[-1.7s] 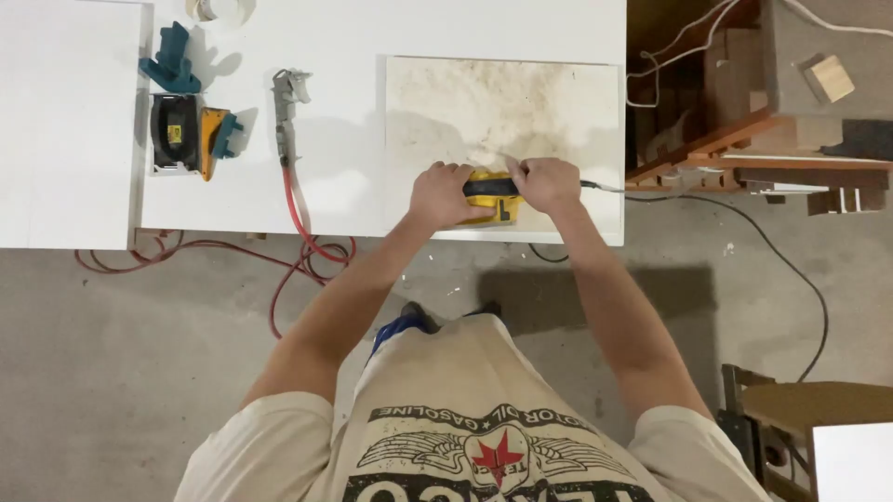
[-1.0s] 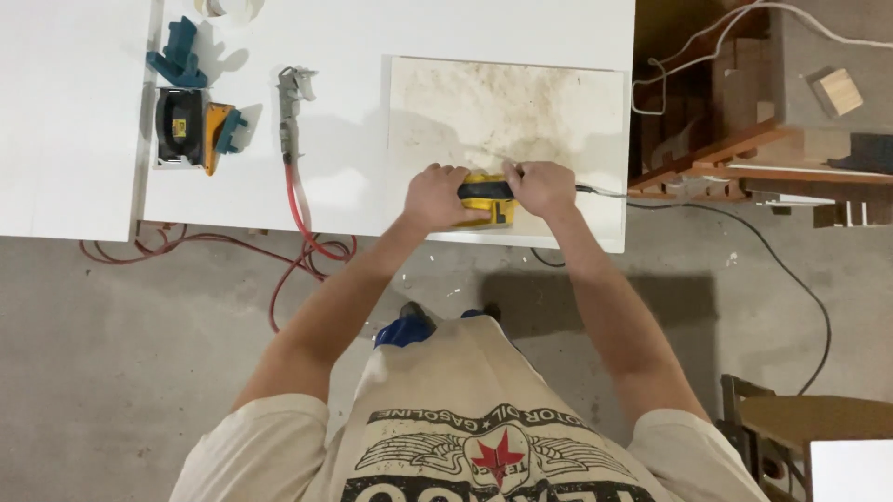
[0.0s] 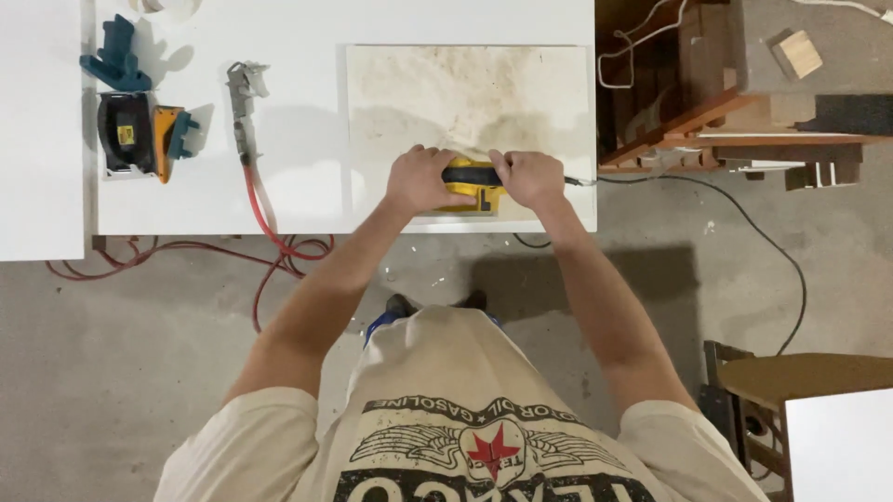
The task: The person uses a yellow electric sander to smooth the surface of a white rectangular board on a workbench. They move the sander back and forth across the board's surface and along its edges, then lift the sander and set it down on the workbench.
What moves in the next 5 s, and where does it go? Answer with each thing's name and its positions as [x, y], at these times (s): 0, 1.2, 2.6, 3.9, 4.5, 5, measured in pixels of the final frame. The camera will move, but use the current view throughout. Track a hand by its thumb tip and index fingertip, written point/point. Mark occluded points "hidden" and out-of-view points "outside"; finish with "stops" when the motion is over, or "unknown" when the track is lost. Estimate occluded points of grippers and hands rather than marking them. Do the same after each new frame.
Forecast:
yellow electric sander with black handle: [465, 184] [498, 188] [525, 177] [530, 192] [515, 180] [520, 178]
left hand: [477, 205]/[452, 161] [518, 212]/[484, 171] [545, 197]/[509, 161] [546, 214]/[519, 177] [537, 198]/[500, 161] [541, 198]/[504, 161]
right hand: [493, 158]/[507, 176] [526, 157]/[538, 172] [553, 145]/[561, 160] [563, 160]/[574, 179] [544, 149]/[554, 165] [552, 147]/[558, 160]

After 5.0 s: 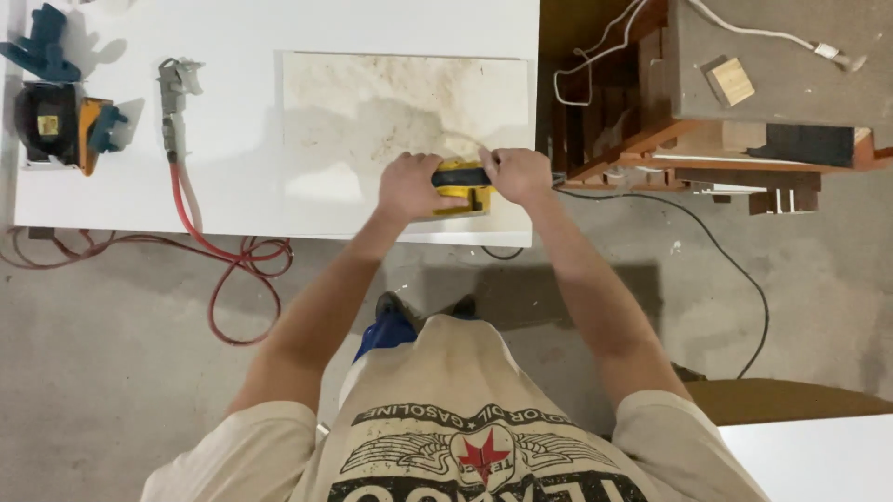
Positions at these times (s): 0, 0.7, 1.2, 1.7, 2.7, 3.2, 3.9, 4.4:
yellow electric sander with black handle: [453, 185] [465, 198] [431, 182] [377, 203] [481, 198] [510, 200] [514, 204] [509, 198]
left hand: [471, 207]/[440, 167] [481, 221]/[451, 182] [444, 204]/[422, 161] [390, 223]/[367, 180] [496, 222]/[470, 176] [528, 224]/[498, 178] [533, 231]/[502, 186] [525, 223]/[497, 177]
right hand: [483, 156]/[494, 170] [490, 165]/[505, 186] [458, 152]/[472, 166] [401, 179]/[418, 191] [511, 172]/[518, 180] [541, 169]/[547, 177] [545, 176]/[553, 189] [540, 177]/[548, 186]

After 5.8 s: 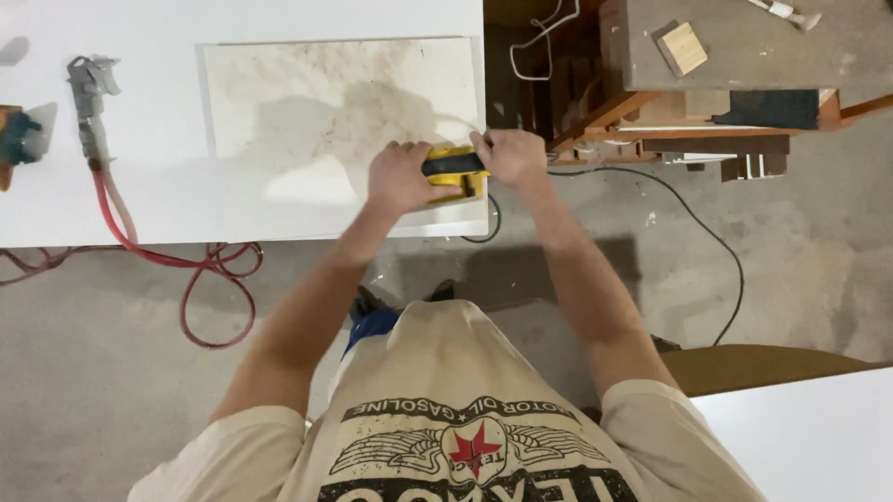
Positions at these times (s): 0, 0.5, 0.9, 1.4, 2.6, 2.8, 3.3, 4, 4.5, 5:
yellow electric sander with black handle: [448, 173] [461, 173] [465, 159] [437, 166] [386, 175] [440, 170] [425, 171] [281, 158] [285, 175] [267, 85]
left hand: [463, 197]/[429, 155] [482, 195]/[442, 168] [483, 180]/[439, 149] [456, 186]/[410, 156] [406, 186]/[364, 172] [465, 186]/[419, 166] [440, 191]/[404, 161] [247, 119]/[257, 127] [241, 142]/[258, 135] [224, 39]/[241, 35]
right hand: [474, 138]/[489, 154] [473, 130]/[495, 138] [456, 92]/[481, 116] [404, 98]/[431, 109] [334, 113]/[354, 115] [404, 107]/[424, 105] [401, 95]/[440, 126] [268, 135]/[316, 148] [291, 163]/[338, 170] [268, 61]/[323, 87]

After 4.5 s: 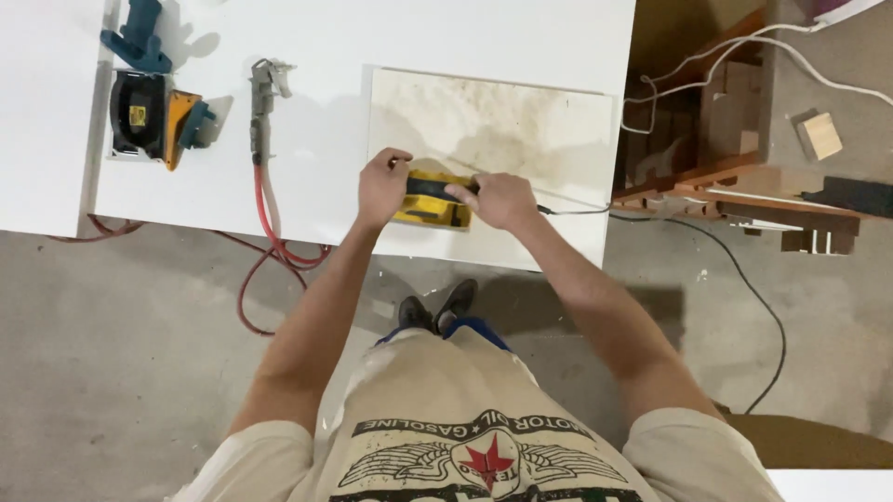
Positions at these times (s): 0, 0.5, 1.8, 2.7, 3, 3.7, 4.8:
yellow electric sander with black handle: [431, 198] [428, 112] [439, 177] [434, 190] [420, 116] [411, 181] [408, 84]
left hand: [401, 162]/[411, 157] [398, 66]/[411, 63] [421, 139]/[432, 136] [420, 154]/[430, 149] [407, 66]/[416, 63] [386, 137]/[400, 135] [386, 30]/[399, 31]
right hand: [448, 189]/[476, 198] [444, 94]/[478, 121] [455, 186]/[480, 195] [456, 202]/[483, 210] [431, 104]/[464, 134] [423, 184]/[454, 202] [423, 65]/[461, 99]

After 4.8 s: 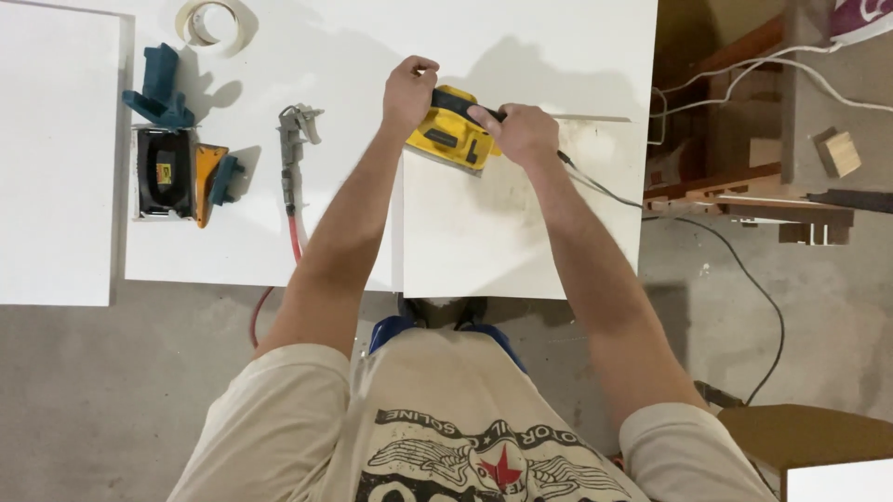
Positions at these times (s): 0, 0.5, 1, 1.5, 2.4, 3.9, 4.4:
yellow electric sander with black handle: [451, 125] [449, 121] [461, 130] [460, 146] [460, 155] [458, 150] [452, 135]
left hand: [428, 73]/[438, 71] [426, 63]/[436, 63] [436, 80]/[449, 82] [436, 99]/[448, 100] [441, 107]/[448, 111] [428, 108]/[416, 124] [430, 80]/[420, 97]
right hand: [469, 109]/[505, 138] [476, 93]/[495, 135] [494, 93]/[510, 132] [494, 110]/[510, 148] [499, 127]/[507, 148] [495, 114]/[503, 135] [486, 108]/[493, 145]

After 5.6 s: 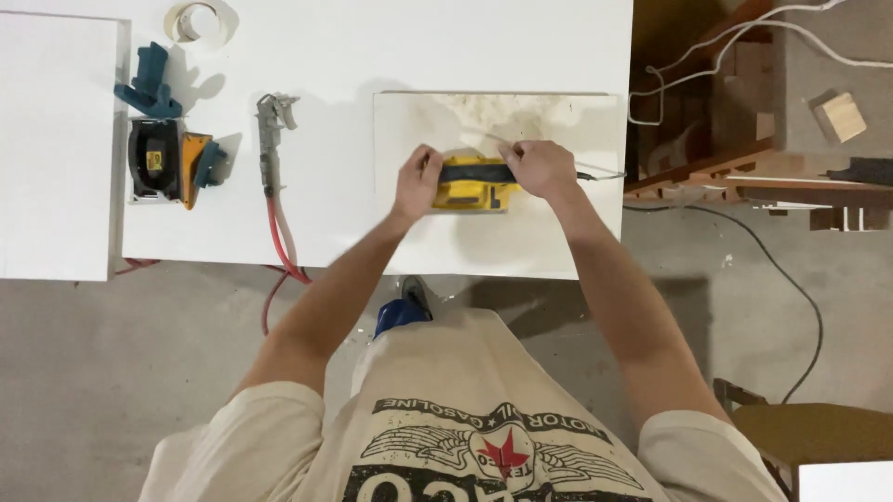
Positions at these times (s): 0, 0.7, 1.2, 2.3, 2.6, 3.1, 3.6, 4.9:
yellow electric sander with black handle: [470, 184] [474, 190] [472, 173] [441, 171] [442, 173] [428, 157] [449, 151] [518, 204]
left hand: [438, 153]/[438, 162] [433, 161]/[438, 171] [436, 135]/[439, 146] [393, 146]/[400, 156] [400, 156]/[406, 162] [380, 128]/[388, 138] [406, 125]/[412, 129] [480, 190]/[480, 194]
right hand: [504, 153]/[511, 159] [505, 152]/[511, 158] [505, 142]/[512, 156] [463, 128]/[475, 139] [463, 121]/[473, 130] [451, 117]/[465, 132] [479, 106]/[489, 119] [550, 151]/[555, 159]

